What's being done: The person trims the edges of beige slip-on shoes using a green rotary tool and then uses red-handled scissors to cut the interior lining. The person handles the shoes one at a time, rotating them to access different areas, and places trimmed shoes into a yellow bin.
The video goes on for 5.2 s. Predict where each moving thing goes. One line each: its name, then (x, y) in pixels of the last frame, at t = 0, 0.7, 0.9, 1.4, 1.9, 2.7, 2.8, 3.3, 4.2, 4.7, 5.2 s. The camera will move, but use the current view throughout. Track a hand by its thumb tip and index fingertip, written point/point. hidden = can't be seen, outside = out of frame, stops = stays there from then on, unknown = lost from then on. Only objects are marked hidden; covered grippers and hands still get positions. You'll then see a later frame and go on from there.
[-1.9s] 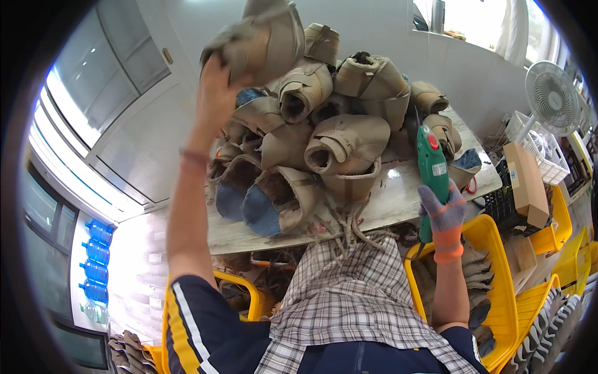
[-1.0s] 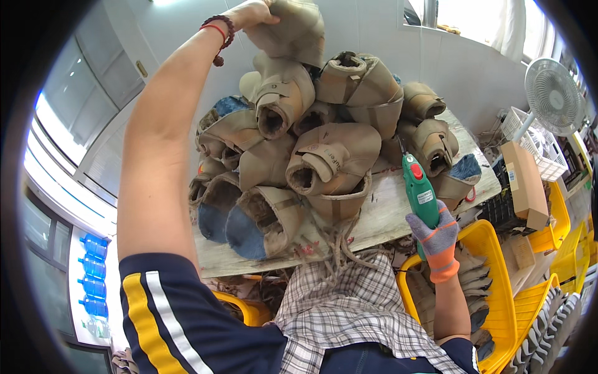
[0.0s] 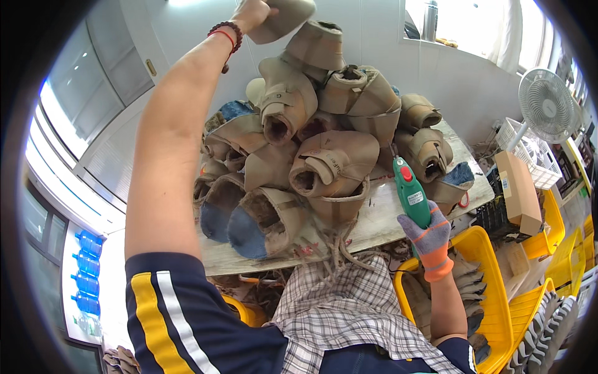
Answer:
green rotary cutting tool: (411, 194) (388, 215) (384, 227) (371, 238) (355, 245) (359, 226) (363, 224) (405, 225) (421, 234) (433, 233) (485, 219)
beige fur-lined shoe upper: (280, 16) (270, 162) (281, 178) (283, 187) (282, 175) (287, 152) (291, 153) (308, 188) (350, 49) (392, 94) (427, 145)
left hand: (272, 5)/outside (209, 166)/(217, 156) (221, 185)/(229, 175) (231, 191)/(242, 181) (230, 206)/(242, 181) (296, 235)/(297, 221) (297, 238)/(301, 225) (290, 260)/(292, 242) (365, 71)/(370, 67) (360, 135)/(363, 121) (337, 289)/(355, 281)
right hand: (400, 220)/(413, 204) (386, 233)/(408, 207) (382, 243)/(401, 217) (371, 257)/(389, 227) (352, 271)/(369, 237) (346, 263)/(365, 231) (350, 261)/(368, 231) (390, 258)/(404, 239) (412, 249)/(421, 243) (425, 244)/(429, 244) (482, 210)/(481, 219)

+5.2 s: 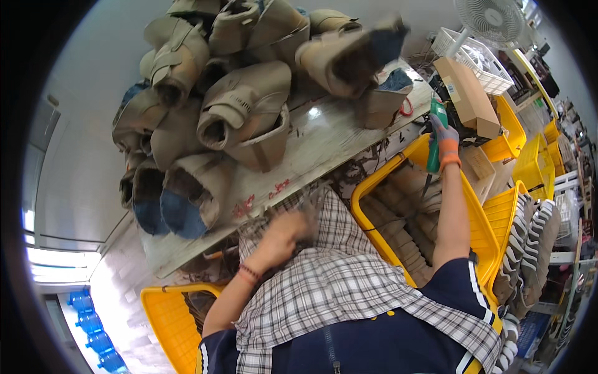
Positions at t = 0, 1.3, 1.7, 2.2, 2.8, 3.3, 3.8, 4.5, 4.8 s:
green rotary cutting tool: (437, 126) (416, 89) (438, 163) hidden hidden hidden hidden hidden hidden
red-handled scissors: (406, 108) (406, 108) (406, 108) (407, 110) (409, 112) (352, 208) (399, 201) (323, 226) (303, 229)
beige fur-lined shoe upper: (350, 58) (303, 205) (287, 211) (266, 209) (221, 240) (329, 196) (387, 175) (293, 214) (277, 235)
left hand: (291, 240)/(306, 225) (261, 203)/(253, 183) (247, 213)/(240, 194) (240, 234)/(228, 218) (238, 278)/(245, 271) (302, 232)/(310, 241) (306, 228)/(304, 220) (263, 244)/(262, 232) (253, 264)/(256, 253)
right hand: (432, 116)/(433, 126) (412, 106)/(421, 105) (426, 175)/(442, 172) (406, 113)/(408, 107) (413, 116)/(418, 120) (363, 190)/(357, 180) (401, 185)/(397, 177) (322, 219)/(318, 207) (304, 240)/(307, 235)

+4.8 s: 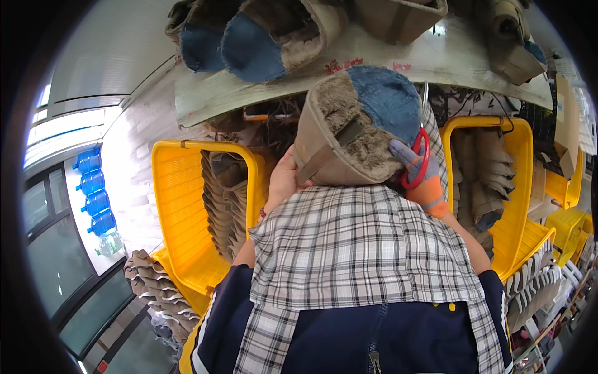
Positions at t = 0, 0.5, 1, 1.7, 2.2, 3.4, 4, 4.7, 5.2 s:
red-handled scissors: (421, 140) (447, 135) (357, 136) (354, 137) (398, 83) (370, 63) outside (501, 41) (505, 52)
beige fur-lined shoe upper: (357, 126) (339, 133) (332, 133) (334, 131) (342, 132) (330, 130) stops
beige fur-lined shoe upper: (280, 36) (280, 36) (280, 36) (280, 36) (280, 36) (214, 39) (207, 15) (193, 11) (407, 102)
left hand: (301, 150)/(309, 136) (270, 142)/(288, 143) (269, 136)/(286, 137) (269, 132)/(289, 132) (278, 119)/(284, 112) (158, 82)/(159, 57) (154, 67)/(155, 41) (131, 69)/(137, 42) outside
right hand: (393, 150)/(395, 145) (430, 148)/(438, 129) (374, 142)/(373, 124) (375, 140)/(376, 126) (398, 93)/(406, 78) (363, 97)/(369, 94) (386, 19)/outside (483, 21)/(474, 9) (476, 100)/(452, 35)

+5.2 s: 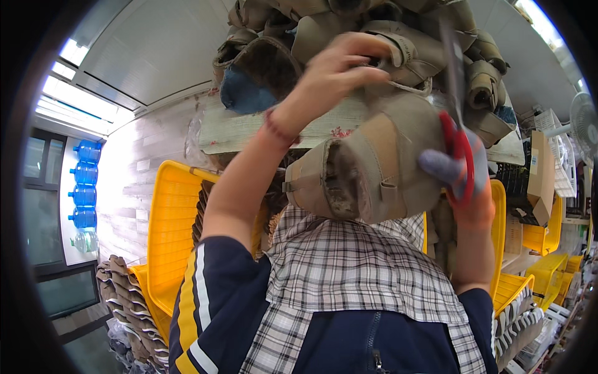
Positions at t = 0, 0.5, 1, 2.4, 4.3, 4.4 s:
red-handled scissors: (456, 126) (397, 156) (411, 187) (404, 146) (409, 177) (406, 179)
beige fur-lined shoe upper: (313, 180) (328, 183) (349, 182) hidden (356, 177) (358, 179)
beige fur-lined shoe upper: (392, 161) (374, 185) (385, 188) hidden (385, 185) (385, 185)
beige fur-lined shoe upper: outside outside outside (351, 149) (399, 188) (398, 189)
left hand: (359, 63)/(364, 52) (311, 173)/(326, 166) (311, 81)/(309, 81) (297, 160)/(304, 161) (339, 171)/(349, 166) (340, 172)/(348, 167)
right hand: (434, 159)/(426, 119) (373, 174)/(376, 154) (401, 185)/(399, 182) (417, 163)/(422, 142) (391, 186)/(393, 172) (389, 188)/(390, 176)

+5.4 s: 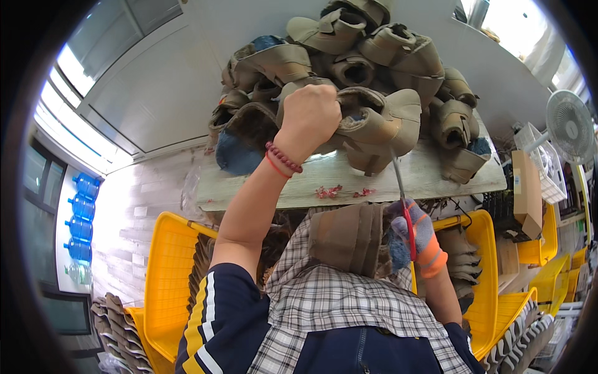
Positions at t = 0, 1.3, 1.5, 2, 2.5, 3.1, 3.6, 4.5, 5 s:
red-handled scissors: (405, 206) (335, 195) (326, 205) (315, 208) (374, 183) (410, 225) (392, 243) (366, 173) (342, 175)
beige fur-lined shoe upper: (360, 117) (298, 210) (298, 213) (297, 212) (329, 192) (392, 241) (381, 246) (389, 241) (389, 241)
beige fur-lined shoe upper: (371, 157) (371, 157) (371, 157) (371, 157) (371, 157) (371, 157) (371, 157) (334, 156) (327, 153)
left hand: (331, 102)/(329, 99) (259, 216)/(276, 213) (263, 219)/(274, 219) (266, 215)/(275, 215) (298, 205)/(308, 191) (317, 227)/(326, 225) (303, 206)/(305, 208) (309, 196)/(303, 184) (313, 200)/(311, 186)
right hand: (392, 221)/(395, 208) (355, 203)/(356, 180) (349, 207)/(345, 192) (332, 213)/(336, 202) (350, 199)/(364, 173) (390, 242)/(396, 226) (384, 247)/(380, 241) (377, 180)/(381, 163) (358, 172)/(358, 160)

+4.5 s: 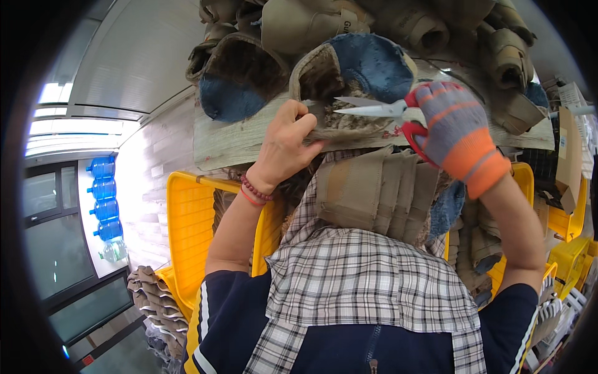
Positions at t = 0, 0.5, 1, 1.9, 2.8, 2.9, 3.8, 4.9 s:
red-handled scissors: (400, 110) (366, 109) (365, 106) (502, 110) (450, 200) (445, 197) (461, 96) (372, 85)
beige fur-lined shoe upper: (348, 190) (348, 190) (348, 190) (348, 194) (335, 195) (344, 195) (336, 207) (336, 207)
beige fur-lined shoe upper: (390, 194) (390, 194) (390, 194) (385, 198) (372, 195) (386, 196) (381, 205) (381, 205)
beige fur-lined shoe upper: (407, 197) (407, 197) (407, 197) (401, 198) (392, 197) (403, 198) stops
beige fur-lined shoe upper: (425, 202) (425, 202) (425, 202) (422, 204) (410, 201) (417, 203) stops
beige fur-lined shoe upper: (350, 89) (336, 82) (345, 82) (458, 100) (433, 208) (433, 211) (442, 213) (442, 213)
beige fur-lined shoe upper: (308, 23) (308, 23) (308, 23) (308, 23) (308, 23) (308, 23) (408, 72) (326, 55)
left hand: (321, 142)/(311, 128) (327, 147)/(323, 130) (330, 148)/(326, 131) (322, 186)/(335, 180) (324, 182)/(338, 177) (335, 184)/(346, 175) (406, 136)/(413, 125) (280, 95)/(233, 60)
right hand: (416, 122)/(422, 99) (387, 106)/(387, 90) (386, 106)/(383, 93) (469, 100)/(484, 75) (424, 205)/(424, 184) (423, 202)/(426, 188) (444, 104)/(450, 105) (383, 104)/(395, 83)

